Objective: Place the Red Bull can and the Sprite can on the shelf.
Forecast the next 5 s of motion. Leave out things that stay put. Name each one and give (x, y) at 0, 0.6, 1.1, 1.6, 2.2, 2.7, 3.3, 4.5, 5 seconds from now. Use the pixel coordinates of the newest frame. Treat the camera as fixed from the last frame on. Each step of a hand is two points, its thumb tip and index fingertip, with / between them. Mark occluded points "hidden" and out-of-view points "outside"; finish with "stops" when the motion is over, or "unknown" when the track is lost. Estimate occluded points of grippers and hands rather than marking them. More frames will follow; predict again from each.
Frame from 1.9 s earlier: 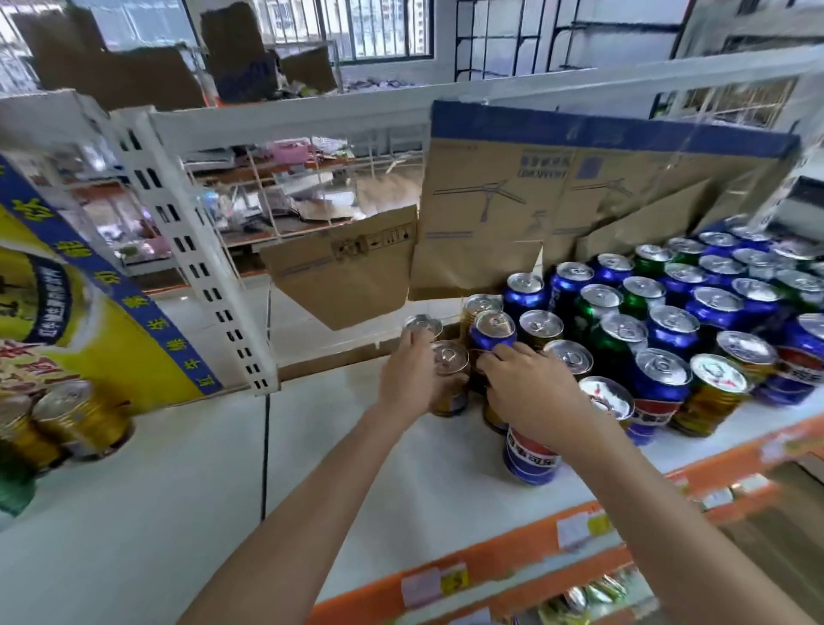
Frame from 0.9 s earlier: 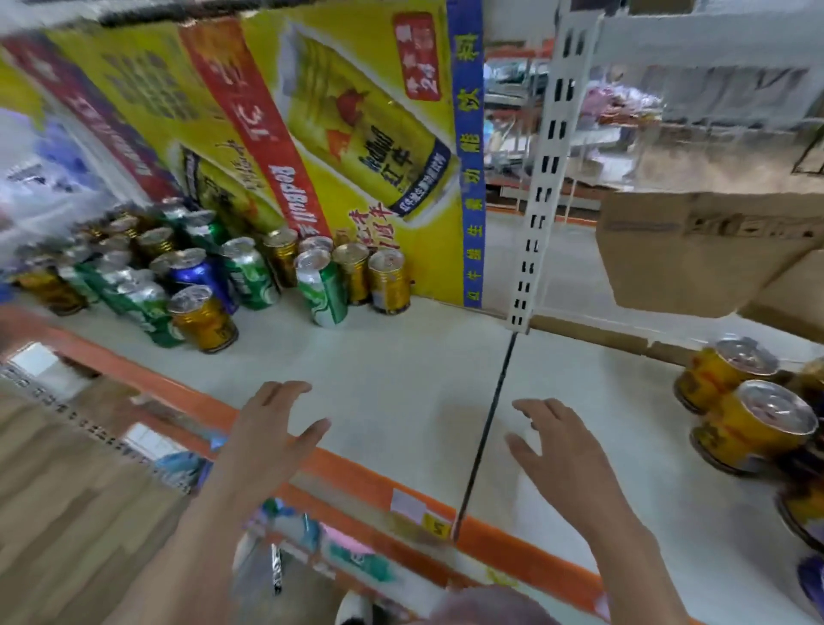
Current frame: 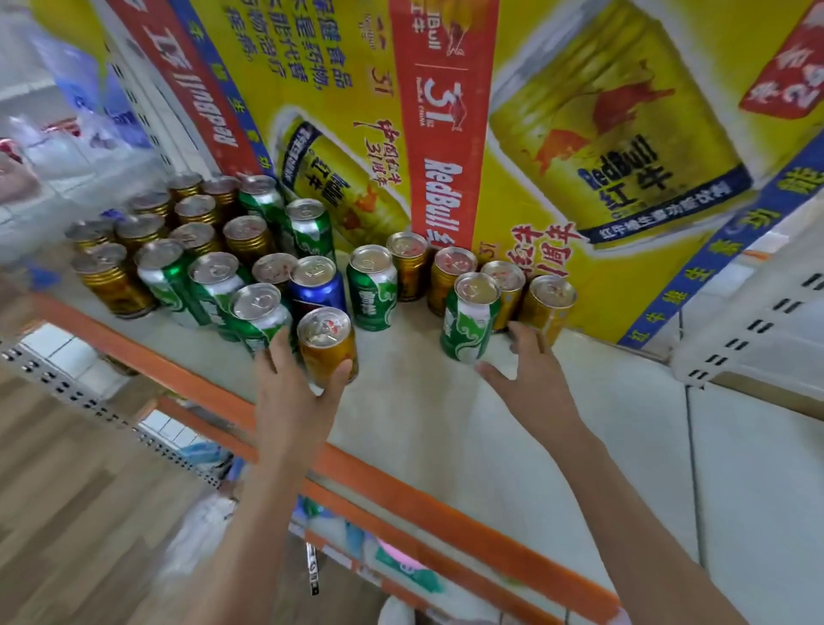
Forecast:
gold Red Bull can: (328, 347) (374, 357) (667, 434) outside stops
green Sprite can: (470, 317) (516, 369) outside outside outside stops
gold Red Bull can: (502, 292) (502, 292) (502, 292) (502, 292) (502, 292) (502, 292) (502, 292) (789, 442) outside
gold Red Bull can: (546, 309) (546, 309) (546, 309) (546, 309) (546, 309) (546, 309) (546, 309) outside outside
left hand: (345, 363)/(289, 327) (410, 370)/(353, 334) (712, 487)/(676, 406) outside outside (533, 464)/(513, 417) (495, 314)/(471, 265) outside/(797, 406) outside
right hand: (474, 360)/(507, 322) (489, 380)/(532, 344) outside outside outside (690, 520)/(684, 467) (535, 334)/(573, 316) outside outside

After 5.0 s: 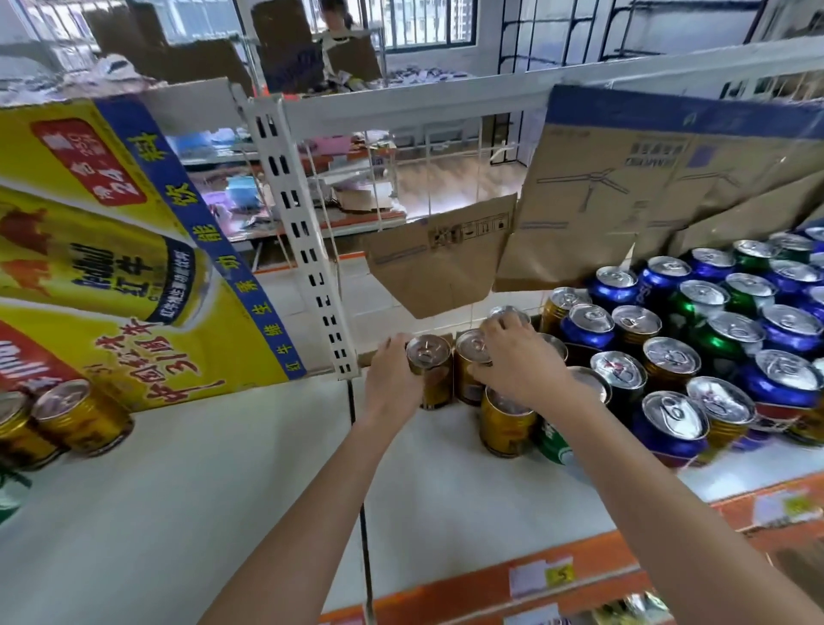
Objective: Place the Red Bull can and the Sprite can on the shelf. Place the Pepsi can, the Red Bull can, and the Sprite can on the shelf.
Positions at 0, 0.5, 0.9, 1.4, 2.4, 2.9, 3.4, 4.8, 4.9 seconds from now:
green Sprite can: outside outside outside outside outside (222, 460) (439, 411) hidden hidden
green Sprite can: outside outside outside outside (49, 509) (310, 483) (524, 461) hidden hidden
left hand: (440, 363)/(418, 340) (204, 515)/(195, 489) outside outside outside (238, 494)/(210, 439) (457, 443)/(428, 388) outside outside
right hand: (468, 358)/(479, 316) (380, 467)/(380, 435) (204, 573)/(203, 536) outside outside/(49, 467) (273, 492)/(306, 453) (487, 460)/(539, 428) (96, 543)/(109, 498) (58, 543)/(80, 493)

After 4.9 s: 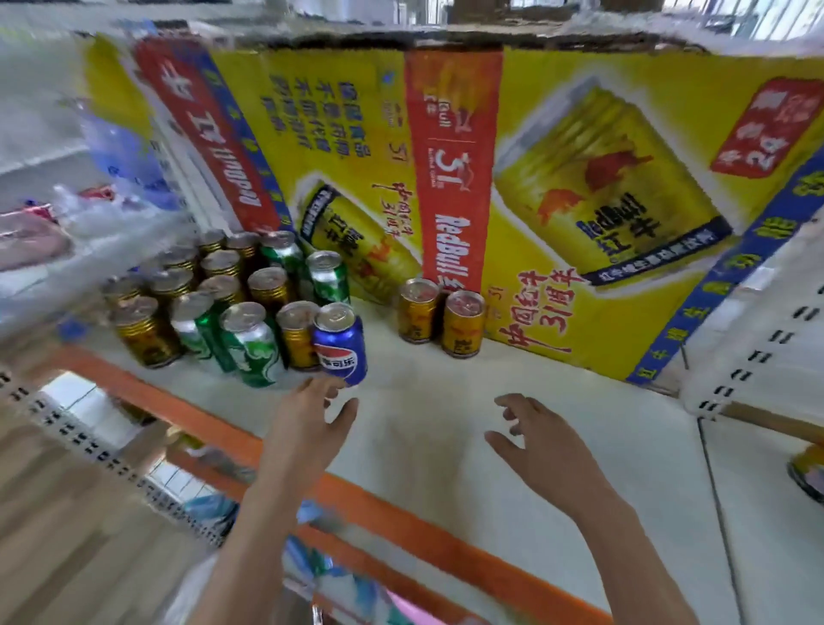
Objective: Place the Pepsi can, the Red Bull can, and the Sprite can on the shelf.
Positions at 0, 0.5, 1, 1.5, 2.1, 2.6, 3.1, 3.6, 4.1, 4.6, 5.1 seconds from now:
blue Pepsi can: (339, 344) (343, 335) (366, 344) (641, 445) outside outside stops
gold Red Bull can: (463, 323) (463, 324) (489, 377) (791, 537) outside outside stops
green Sprite can: (252, 344) (252, 344) (252, 344) (252, 344) (252, 344) (252, 344) (252, 344) (252, 344) (266, 332) (392, 367) (648, 422)
gold Red Bull can: (300, 335) (300, 335) (300, 335) (300, 335) (300, 335) (300, 335) (300, 335) (300, 335) (313, 320) (444, 385) (744, 505)
left hand: (353, 400)/(344, 385) (359, 344)/(309, 309) (388, 360)/(352, 317) (682, 480)/(638, 399) outside (752, 526)/(745, 501) (413, 416)/(405, 402) (266, 354)/(219, 331) (282, 344)/(239, 317) (413, 386)/(386, 349) (671, 455)/(648, 394)
right hand: (483, 427)/(491, 394) (427, 322)/(489, 302) (464, 380)/(499, 364) (736, 535)/(804, 527) outside outside (525, 454)/(521, 417) (327, 367)/(341, 330) (290, 336)/(325, 308) (410, 402)/(454, 367) (691, 499)/(762, 490)

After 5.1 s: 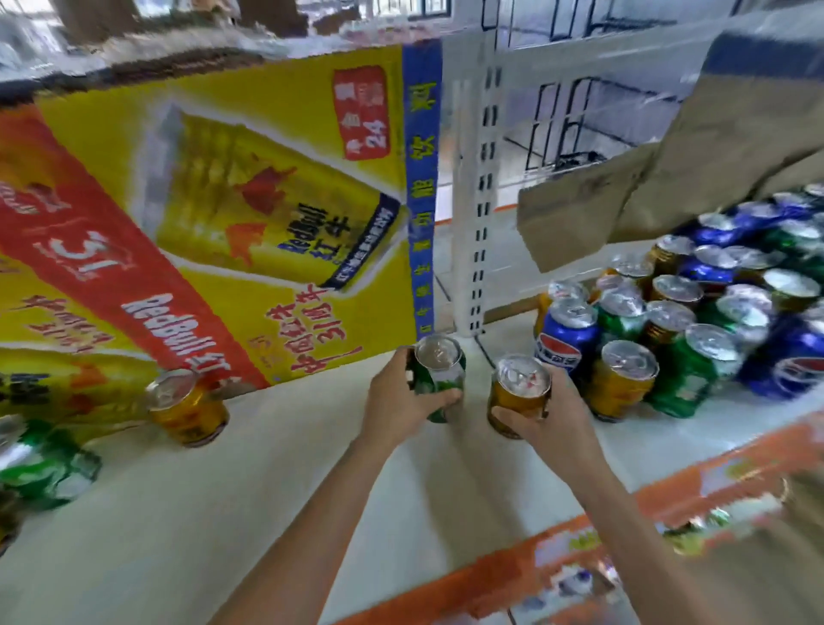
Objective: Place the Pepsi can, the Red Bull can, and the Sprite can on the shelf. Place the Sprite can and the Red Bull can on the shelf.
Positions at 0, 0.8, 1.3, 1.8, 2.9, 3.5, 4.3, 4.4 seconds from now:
green Sprite can: (438, 376) (512, 319) stops
gold Red Bull can: (519, 396) (552, 382) stops
green Sprite can: (45, 461) (45, 461) (45, 461) (45, 461) (292, 437) (492, 373) (496, 363) (496, 363)
gold Red Bull can: (188, 407) (188, 407) (188, 407) (188, 407) (366, 456) (584, 431) (594, 424) (594, 424)
left hand: (463, 393)/(427, 352) (499, 373)/(483, 349) (317, 460)/(299, 438) (56, 536)/(11, 519) (315, 454)/(272, 420) (514, 393)/(480, 346) (253, 509)/(234, 482) (165, 559)/(143, 533)
right hand: (491, 416)/(523, 375) (554, 407)/(571, 412) (374, 454)/(364, 433) (174, 458)/(186, 400) (336, 477)/(366, 425) (565, 439)/(597, 397) (314, 488)/(304, 460) (243, 523)/(231, 495)

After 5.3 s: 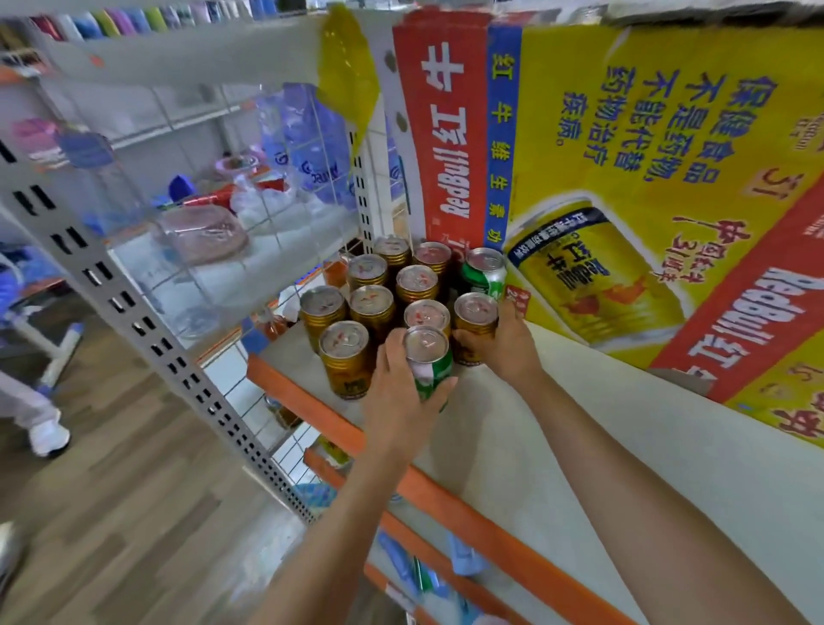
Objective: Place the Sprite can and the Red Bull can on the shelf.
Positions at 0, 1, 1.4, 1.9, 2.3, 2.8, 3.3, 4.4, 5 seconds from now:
green Sprite can: (427, 361) outside outside outside stops
gold Red Bull can: (474, 327) outside outside outside stops
gold Red Bull can: (348, 360) (348, 360) (348, 360) (348, 360) (348, 360) (352, 349) (356, 355) outside outside
gold Red Bull can: (426, 320) (426, 320) (426, 320) (426, 320) (426, 320) (423, 335) (439, 371) outside outside
left hand: (455, 375)/(407, 326) outside outside outside (462, 437)/(456, 424) (377, 357)/(332, 316) (384, 359)/(344, 325) outside outside
right hand: (453, 335)/(491, 303) outside outside outside (558, 464)/(552, 427) (401, 338)/(440, 304) (417, 377)/(456, 340) outside outside

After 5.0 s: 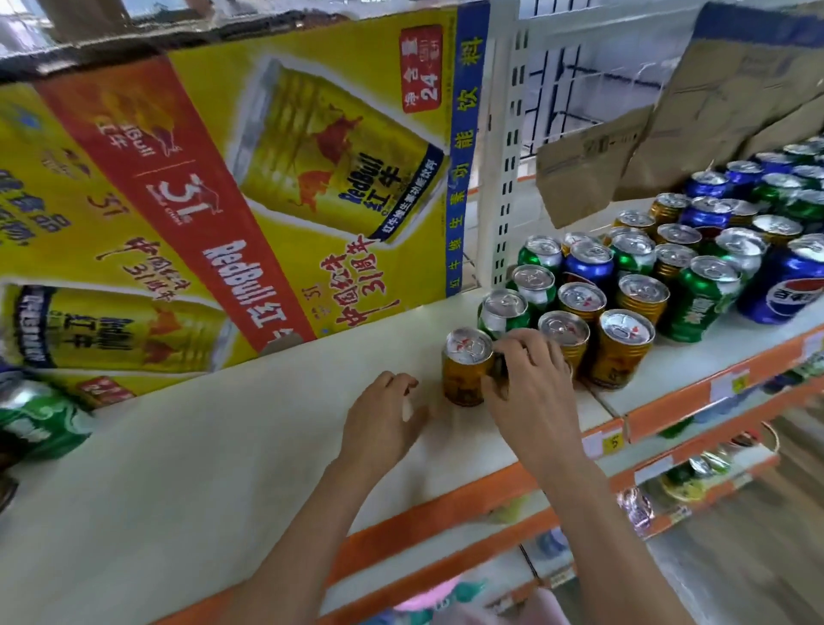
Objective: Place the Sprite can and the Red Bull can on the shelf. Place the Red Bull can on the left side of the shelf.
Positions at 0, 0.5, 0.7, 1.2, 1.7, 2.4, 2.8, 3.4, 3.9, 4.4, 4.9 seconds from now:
gold Red Bull can: outside outside outside outside outside (358, 355) (422, 315) (400, 319) hidden hidden hidden
gold Red Bull can: outside outside outside outside (22, 558) (400, 340) (462, 304) (438, 295) hidden hidden hidden
gold Red Bull can: outside outside outside outside outside outside outside outside outside outside (71, 525)
left hand: (430, 398)/(418, 373) (60, 542)/(45, 535) outside outside outside (391, 364)/(360, 325) (442, 327)/(410, 302) (190, 430)/(178, 415) outside outside outside
right hand: (491, 388)/(498, 353) (171, 501)/(155, 479) (41, 554)/(32, 523) outside (7, 608)/(39, 508) (390, 348)/(404, 300) (461, 296)/(464, 274) (236, 399)/(233, 368) outside/(3, 459) outside (54, 573)/(90, 498)

